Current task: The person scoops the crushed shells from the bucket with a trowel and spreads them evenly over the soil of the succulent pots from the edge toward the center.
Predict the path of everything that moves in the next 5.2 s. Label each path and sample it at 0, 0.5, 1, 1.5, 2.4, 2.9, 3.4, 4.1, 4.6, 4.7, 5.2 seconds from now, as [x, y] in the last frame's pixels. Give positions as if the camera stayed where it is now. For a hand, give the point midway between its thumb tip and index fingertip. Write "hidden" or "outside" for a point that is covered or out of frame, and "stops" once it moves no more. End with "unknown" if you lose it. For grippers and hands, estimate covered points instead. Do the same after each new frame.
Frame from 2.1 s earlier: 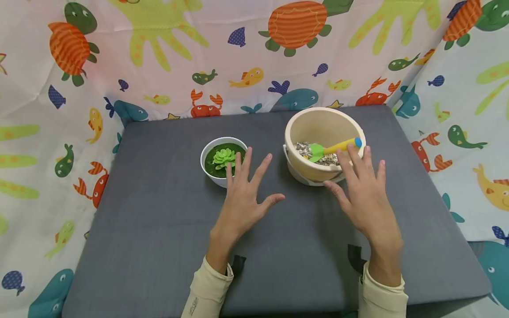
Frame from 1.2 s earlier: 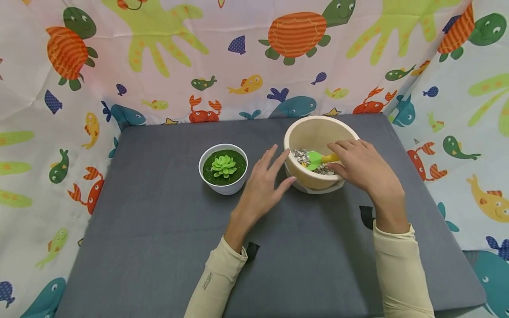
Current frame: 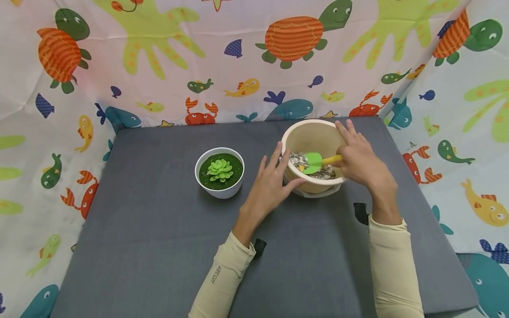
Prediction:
green trowel with yellow handle: [321, 162] [322, 160] [326, 158] [335, 153] [334, 151] [322, 152] [309, 152] [288, 154] [282, 154] [280, 154] [271, 154]
right hand: [334, 165] [335, 163] [341, 163] [353, 158] [356, 154] [343, 153] [330, 152] [308, 153] [302, 154] [300, 154] [290, 153]

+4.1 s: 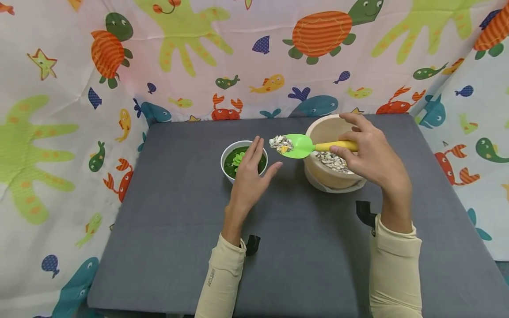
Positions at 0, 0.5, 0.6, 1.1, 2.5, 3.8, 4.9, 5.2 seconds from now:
green trowel with yellow handle: [313, 148] [307, 147] [305, 147] [296, 147] [268, 152] [248, 150] [249, 150] [260, 150]
left hand: [274, 152] [266, 153] [264, 153] [256, 152] [230, 162] [233, 165] [236, 168] [239, 171]
right hand: [333, 147] [326, 148] [325, 148] [315, 146] [284, 149] [259, 151] [264, 148] [278, 150]

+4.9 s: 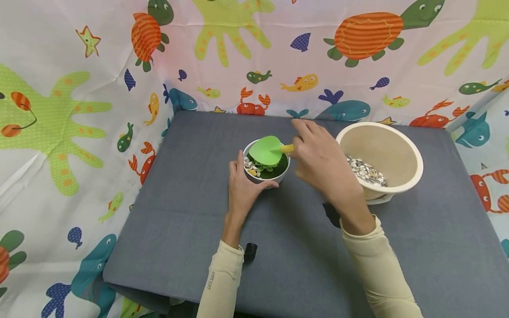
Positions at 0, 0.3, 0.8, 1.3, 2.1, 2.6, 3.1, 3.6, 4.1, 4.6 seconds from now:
green trowel with yellow handle: [281, 149] [293, 150] [339, 144] [405, 153] [390, 167] [387, 168] [377, 169] [381, 167] [386, 166] [392, 166]
left hand: [261, 166] [264, 169] [268, 171] [301, 161] [351, 165] stops
right hand: [297, 149] [312, 153] [361, 148] [425, 159] [404, 172] [400, 173] [392, 173] [398, 169] [406, 168] [414, 168]

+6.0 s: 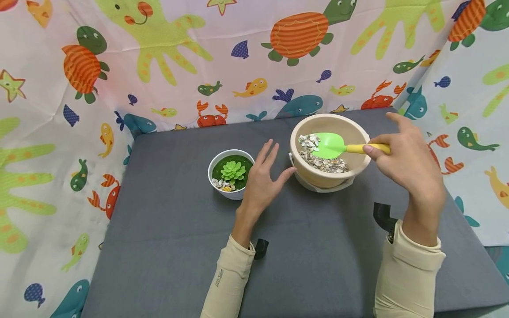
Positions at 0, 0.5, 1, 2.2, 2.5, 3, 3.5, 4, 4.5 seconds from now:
green trowel with yellow handle: [345, 148] [329, 149] [312, 151] [272, 154] [260, 158] [250, 161] [243, 161] [238, 162] [235, 162]
left hand: [288, 157] [276, 157] [263, 158] [228, 164] [224, 169] [224, 171] stops
right hand: [368, 146] [351, 147] [333, 148] [290, 151] [278, 153] [264, 157] [256, 158] [252, 161] [251, 159]

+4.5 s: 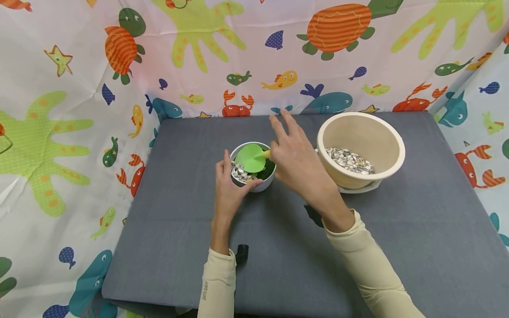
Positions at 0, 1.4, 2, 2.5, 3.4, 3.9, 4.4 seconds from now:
green trowel with yellow handle: [263, 155] [375, 125] [378, 143] [366, 153] [358, 156] [363, 156] [373, 153]
left hand: [246, 165] [290, 157] [332, 152] [337, 157] stops
right hand: [279, 153] [397, 131] [393, 148] [380, 156] [375, 156] [385, 156] [396, 152]

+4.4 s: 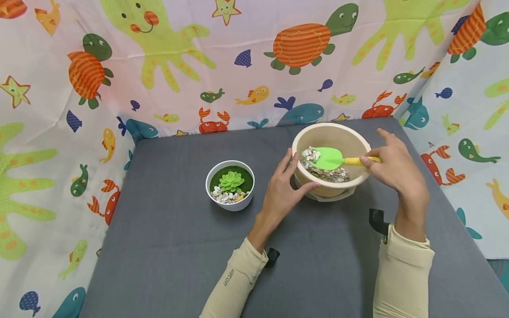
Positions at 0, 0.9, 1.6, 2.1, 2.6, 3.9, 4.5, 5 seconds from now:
green trowel with yellow handle: [343, 161] [346, 157] [336, 156] [326, 157] [315, 157] [290, 160] [273, 164] [259, 167]
right hand: [363, 159] [368, 157] [360, 154] [350, 153] [338, 154] [311, 158] [294, 160] [276, 161]

